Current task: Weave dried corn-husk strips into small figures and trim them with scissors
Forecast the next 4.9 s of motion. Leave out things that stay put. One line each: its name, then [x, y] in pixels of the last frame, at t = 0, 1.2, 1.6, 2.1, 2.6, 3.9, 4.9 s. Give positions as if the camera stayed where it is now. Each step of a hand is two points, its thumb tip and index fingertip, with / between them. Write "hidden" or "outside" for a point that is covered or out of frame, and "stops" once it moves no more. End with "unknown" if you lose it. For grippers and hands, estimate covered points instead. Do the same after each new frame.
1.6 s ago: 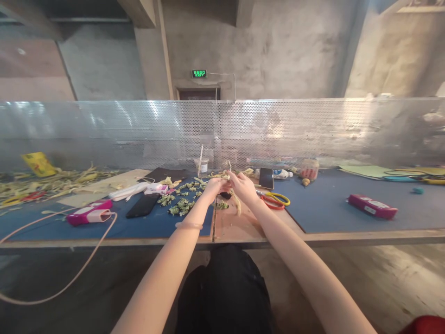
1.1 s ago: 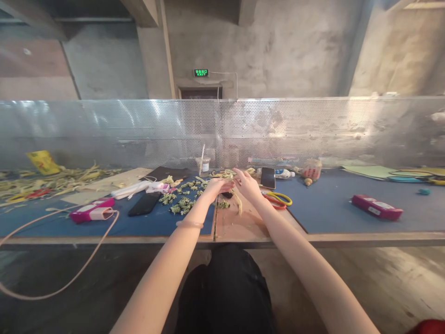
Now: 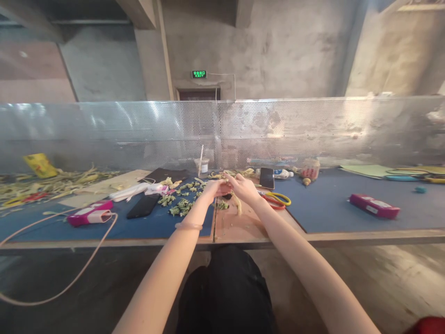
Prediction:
pale corn-husk strips: [229, 180] [228, 181] [229, 179] [230, 179] [227, 178] [191, 164] [223, 176]
right hand: [233, 185]/[226, 174] [235, 182]/[231, 168] [234, 179]/[232, 170] [232, 180]/[232, 182] [233, 181]/[231, 184] [247, 170]/[246, 172] [227, 180]/[224, 182]

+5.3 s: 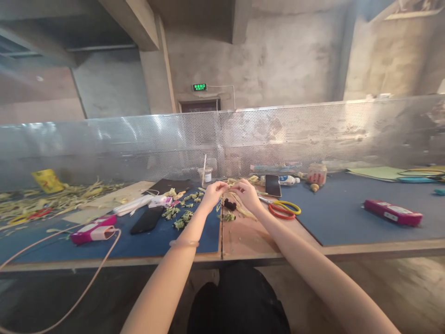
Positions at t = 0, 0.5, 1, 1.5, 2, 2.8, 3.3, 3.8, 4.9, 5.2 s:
pale corn-husk strips: [230, 187] [227, 193] [226, 193] [226, 195] [226, 195] [240, 183] [239, 183] [241, 183] [234, 176] [233, 178]
left hand: [228, 188]/[229, 188] [229, 188]/[229, 189] [229, 189]/[227, 187] [228, 185]/[234, 184] [235, 191]/[240, 191] [234, 194]/[234, 201] [244, 184]/[246, 185] [239, 182]/[238, 194] [233, 181]/[237, 186] [232, 182]/[233, 186]
right hand: [233, 189]/[231, 191] [232, 188]/[232, 191] [230, 190]/[230, 191] [231, 190]/[231, 190] [235, 189]/[234, 188] [252, 173]/[252, 174] [241, 179]/[241, 180] [244, 178]/[245, 181] [237, 188]/[233, 190] [236, 190]/[234, 189]

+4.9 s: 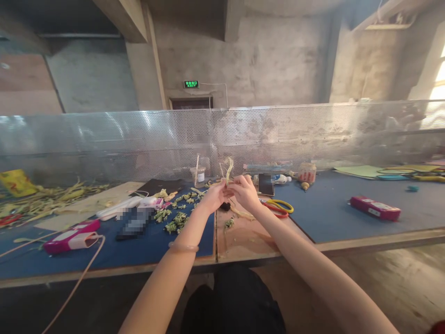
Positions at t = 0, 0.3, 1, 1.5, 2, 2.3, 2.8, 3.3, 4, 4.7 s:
pale corn-husk strips: [228, 176] [227, 178] [242, 186] [238, 185] [235, 187] [236, 187] [215, 182] [211, 190] [215, 193] [211, 198]
black string bundle: [225, 206] [225, 206] [225, 206] [225, 206] [225, 206] [225, 206] [225, 206] [223, 203] [233, 191] [233, 199]
left hand: [228, 182]/[232, 186] [227, 182]/[227, 187] [240, 198]/[238, 204] [240, 195]/[235, 181] [242, 202]/[243, 198] [241, 197]/[241, 204] [220, 180]/[214, 188] [218, 192]/[215, 195] [226, 195]/[222, 197] [225, 194]/[224, 195]
right hand: [231, 188]/[227, 191] [230, 191]/[228, 190] [243, 177]/[244, 190] [240, 179]/[243, 193] [235, 182]/[235, 194] [238, 179]/[239, 191] [232, 192]/[233, 191] [228, 207]/[224, 203] [236, 189]/[233, 189] [235, 193]/[231, 194]

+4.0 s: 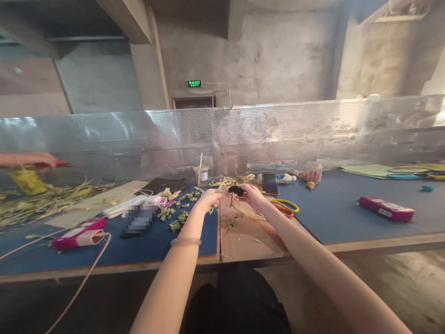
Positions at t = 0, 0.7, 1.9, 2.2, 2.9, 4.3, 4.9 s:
pale corn-husk strips: [218, 192] [215, 197] [214, 188] [215, 187] [210, 187] [214, 187] [215, 186]
black string bundle: [236, 190] [236, 198] [224, 205] [224, 205] [224, 205] [219, 200] [220, 202]
red and yellow scissors: [283, 207] [283, 207] [277, 207] [277, 206] [253, 188] [243, 200] [242, 201]
left hand: [230, 194]/[226, 196] [229, 193]/[227, 194] [220, 188]/[220, 191] [220, 188]/[220, 191] [215, 186]/[215, 189] [219, 187]/[218, 191] [222, 189]/[221, 192]
right hand: [240, 187]/[237, 187] [239, 192]/[234, 193] [270, 205]/[279, 207] [271, 206]/[277, 205] [245, 184]/[248, 189] [242, 185]/[238, 204] [243, 183]/[238, 204]

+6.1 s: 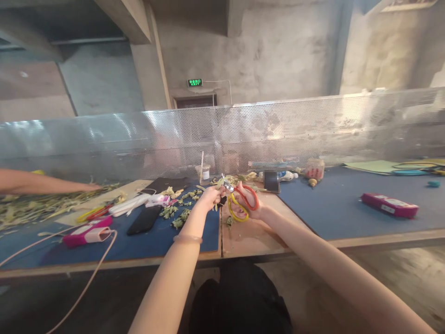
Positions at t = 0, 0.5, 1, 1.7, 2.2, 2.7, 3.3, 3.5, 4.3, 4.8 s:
pale corn-husk strips: [218, 186] [217, 182] [225, 187] [224, 182] [229, 181] [236, 183] [236, 186] stops
red and yellow scissors: [240, 199] [255, 197] [269, 200] stops
short black string piece: hidden hidden [227, 197] [224, 203] [232, 201] [238, 196] stops
left hand: [227, 188]/[225, 192] [222, 184]/[221, 186] [233, 190]/[232, 193] [228, 185]/[230, 187] [228, 180]/[227, 190] [238, 186]/[239, 193] [237, 191]/[238, 196] [238, 192]/[240, 196] [237, 195]/[241, 197] [242, 194]/[242, 197]
right hand: [240, 182]/[239, 199] [250, 194]/[257, 192] [235, 187]/[231, 190] [242, 184]/[241, 187] [232, 196]/[226, 191] [239, 187]/[236, 189] [241, 186]/[240, 187] [241, 185]/[242, 188] [238, 187]/[238, 190] [239, 188]/[238, 190]

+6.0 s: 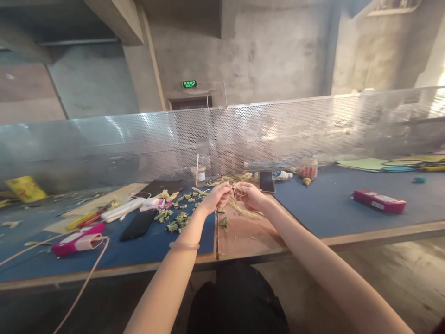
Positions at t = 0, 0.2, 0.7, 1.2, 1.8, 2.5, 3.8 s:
left hand: [231, 188]/[229, 193] [231, 186]/[230, 186] [230, 184]/[231, 183] [226, 182]/[223, 184] [227, 184]/[223, 188] [227, 186]/[219, 192] [229, 190]/[226, 189]

